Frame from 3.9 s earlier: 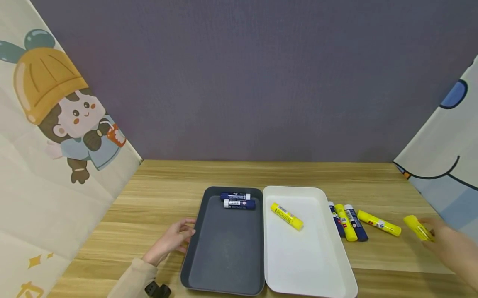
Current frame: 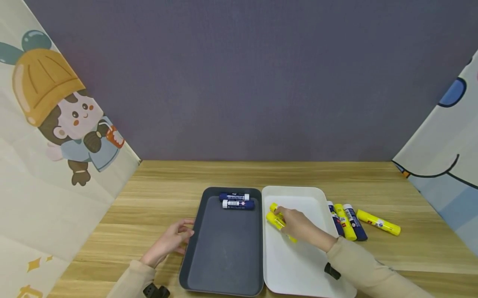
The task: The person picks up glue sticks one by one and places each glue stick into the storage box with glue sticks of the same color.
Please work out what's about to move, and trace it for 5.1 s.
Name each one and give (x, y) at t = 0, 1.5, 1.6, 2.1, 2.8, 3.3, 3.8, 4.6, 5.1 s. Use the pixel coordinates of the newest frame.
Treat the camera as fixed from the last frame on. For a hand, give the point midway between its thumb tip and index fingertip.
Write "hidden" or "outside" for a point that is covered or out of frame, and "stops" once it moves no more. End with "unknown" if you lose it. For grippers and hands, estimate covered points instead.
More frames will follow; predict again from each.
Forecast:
right hand: (281, 226) (280, 225) (281, 224) (290, 217) (314, 211) (333, 210) (357, 213) (378, 219) (380, 219)

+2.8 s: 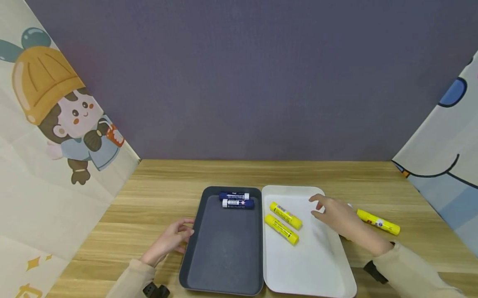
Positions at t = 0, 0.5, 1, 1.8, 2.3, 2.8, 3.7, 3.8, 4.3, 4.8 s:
yellow glue stick with red logo: (379, 222) (379, 222) (379, 222) (379, 222) (379, 222) (370, 216) (374, 222) (374, 220) (374, 216) (370, 210)
right hand: (314, 210) (333, 210) (357, 213) (378, 219) (379, 219) (379, 220) (380, 221) (381, 221) (383, 217) (379, 212)

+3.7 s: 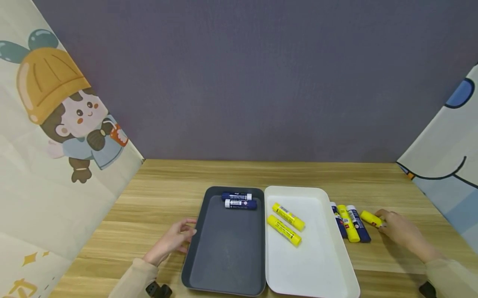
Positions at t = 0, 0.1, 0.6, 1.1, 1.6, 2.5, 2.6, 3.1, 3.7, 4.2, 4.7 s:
yellow glue stick with red logo: (378, 222) (378, 221) (379, 217) (375, 211) (368, 204) (344, 199) (340, 198) (322, 199) (308, 200) (302, 203) (299, 206)
right hand: (384, 223) (385, 223) (387, 219) (383, 214) (374, 208) (346, 199) (342, 199) (325, 199) (312, 202) (306, 204) (303, 205)

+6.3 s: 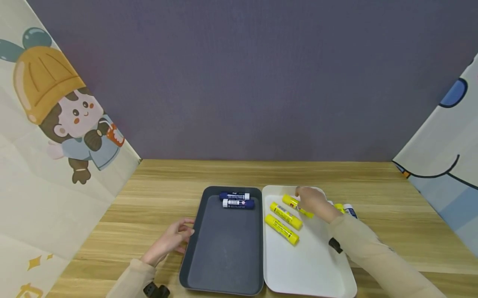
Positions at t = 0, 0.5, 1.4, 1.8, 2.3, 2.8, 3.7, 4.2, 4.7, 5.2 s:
navy glue stick with white end: (350, 211) (350, 211) (350, 211) (350, 211) (350, 211) (350, 211) (356, 222) stops
right hand: (301, 203) (304, 200) (328, 201) (339, 202) (349, 206) (357, 209) (362, 216) stops

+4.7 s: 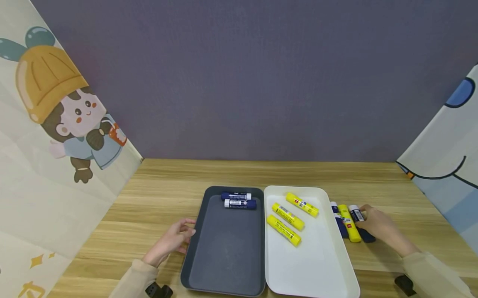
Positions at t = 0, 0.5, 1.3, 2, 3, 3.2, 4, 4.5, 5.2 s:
navy glue stick with white end: (361, 223) (361, 223) (362, 219) (355, 209) (316, 197) (306, 196) (268, 199) (250, 199) (235, 212)
right hand: (365, 219) (364, 219) (367, 216) (359, 205) (315, 194) (304, 193) (266, 197) (250, 201) (236, 212)

